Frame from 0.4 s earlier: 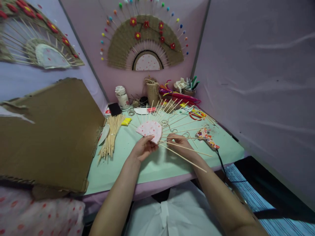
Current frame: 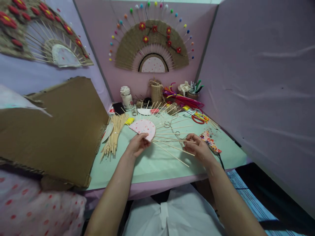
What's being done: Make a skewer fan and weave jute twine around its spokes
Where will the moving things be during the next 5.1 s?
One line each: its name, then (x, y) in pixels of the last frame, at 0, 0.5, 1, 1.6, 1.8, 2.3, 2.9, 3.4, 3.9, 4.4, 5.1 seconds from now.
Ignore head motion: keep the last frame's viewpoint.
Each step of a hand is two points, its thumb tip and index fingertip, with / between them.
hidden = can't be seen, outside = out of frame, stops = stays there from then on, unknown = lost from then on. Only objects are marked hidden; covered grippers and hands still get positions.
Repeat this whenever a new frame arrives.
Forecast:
skewer fan with pink dotted semicircle base: (145, 128) (140, 127) (142, 128) (157, 127) (156, 121) (156, 124) (155, 124) (158, 126) (155, 128) (154, 128) (148, 126)
jute twine strand: (179, 138) (182, 137) (178, 131) (171, 127) (174, 126) (170, 129) (169, 130) (169, 128) (170, 130) (174, 129) (189, 129)
left hand: (148, 134)/(148, 133) (144, 133)/(142, 133) (144, 133)/(143, 132) (158, 133)/(159, 132) (157, 127)/(159, 127) (160, 129)/(159, 130) (159, 129)/(158, 130) (159, 133)/(160, 130) (157, 135)/(160, 129) (156, 134)/(159, 128) (151, 132)/(153, 126)
right hand: (185, 142)/(187, 139) (193, 140)/(197, 138) (181, 132)/(183, 133) (172, 125)/(171, 126) (176, 125)/(175, 125) (165, 129)/(166, 130) (164, 132)/(166, 132) (165, 133)/(166, 129) (167, 130)/(167, 132) (176, 133)/(176, 129) (200, 128)/(204, 126)

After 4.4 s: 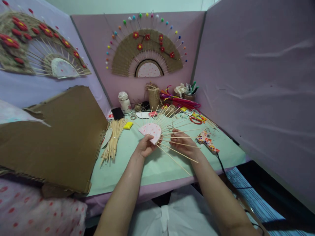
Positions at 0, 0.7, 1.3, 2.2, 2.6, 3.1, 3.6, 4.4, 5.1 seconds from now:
skewer fan with pink dotted semicircle base: (152, 131) (146, 130) (151, 131) (150, 134) (151, 134) (151, 134) (149, 133) stops
jute twine strand: (171, 131) (185, 131) (175, 128) (172, 127) (174, 126) (176, 125) (182, 129) (188, 127) (171, 132)
left hand: (154, 138)/(157, 131) (149, 136)/(151, 129) (150, 138)/(156, 132) (152, 142)/(159, 136) (153, 143)/(160, 137) (152, 143)/(160, 137) (151, 142)/(158, 134) (151, 142)/(158, 135) (148, 142)/(157, 135)
right hand: (173, 135)/(173, 131) (194, 130)/(199, 127) (178, 125)/(179, 125) (174, 126)/(174, 126) (178, 123)/(178, 123) (179, 122)/(181, 122) (190, 129)/(192, 127) (199, 124)/(202, 121) (172, 132)/(171, 133)

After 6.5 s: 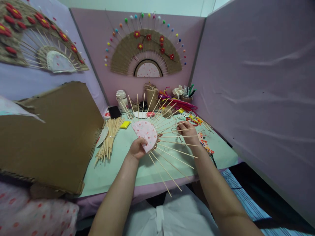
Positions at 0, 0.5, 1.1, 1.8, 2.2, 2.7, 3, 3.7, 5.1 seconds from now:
jute twine strand: (175, 127) (182, 126) (181, 125) (166, 126) (160, 127) (158, 129) (158, 129) (163, 128) (170, 125)
left hand: (147, 143)/(156, 133) (146, 142)/(155, 133) (147, 144)/(157, 134) (148, 146)/(157, 135) (147, 143)/(154, 135) (148, 143)/(154, 132) (147, 134)/(153, 131) (151, 130)/(154, 127) (141, 133)/(147, 126)
right hand: (177, 122)/(178, 125) (191, 124)/(193, 121) (186, 119)/(188, 118) unknown

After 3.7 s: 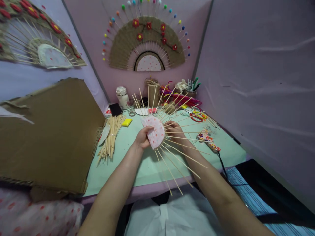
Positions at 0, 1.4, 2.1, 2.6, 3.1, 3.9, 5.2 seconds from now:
skewer fan with pink dotted semicircle base: (156, 131) (144, 131) (141, 134) (142, 134) (147, 137) (150, 137) (145, 134)
jute twine strand: (166, 125) (174, 122) (179, 121) (179, 121) (164, 122) (162, 121) (176, 117)
left hand: (154, 127)/(156, 124) (143, 131)/(150, 124) (140, 133)/(149, 127) (141, 134)/(151, 129) (145, 138)/(156, 132) (146, 135)/(157, 129) (143, 132)/(154, 127)
right hand: (163, 127)/(165, 126) (177, 120)/(176, 120) (184, 117)/(184, 118) (185, 117)/(185, 118) (164, 118)/(166, 121) (163, 116)/(164, 119) (181, 111)/(181, 113)

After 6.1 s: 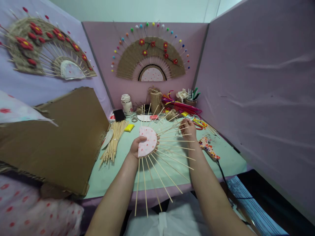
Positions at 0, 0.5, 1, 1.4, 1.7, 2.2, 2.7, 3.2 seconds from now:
jute twine strand: (178, 125) (168, 126) (160, 127) (164, 126) (169, 125) (162, 131) (162, 132) (173, 129)

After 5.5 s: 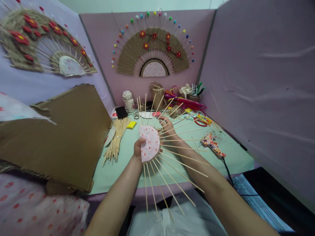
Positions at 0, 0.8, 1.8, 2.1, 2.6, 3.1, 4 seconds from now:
skewer fan with pink dotted semicircle base: (150, 142) (154, 143) (153, 144) (153, 145) (154, 148) (150, 142) (147, 139)
left hand: (146, 140)/(156, 132) (152, 141)/(157, 135) (150, 135)/(154, 131) (151, 136)/(155, 134) (151, 140)/(155, 137) (145, 133)/(148, 128) (142, 132)/(145, 126)

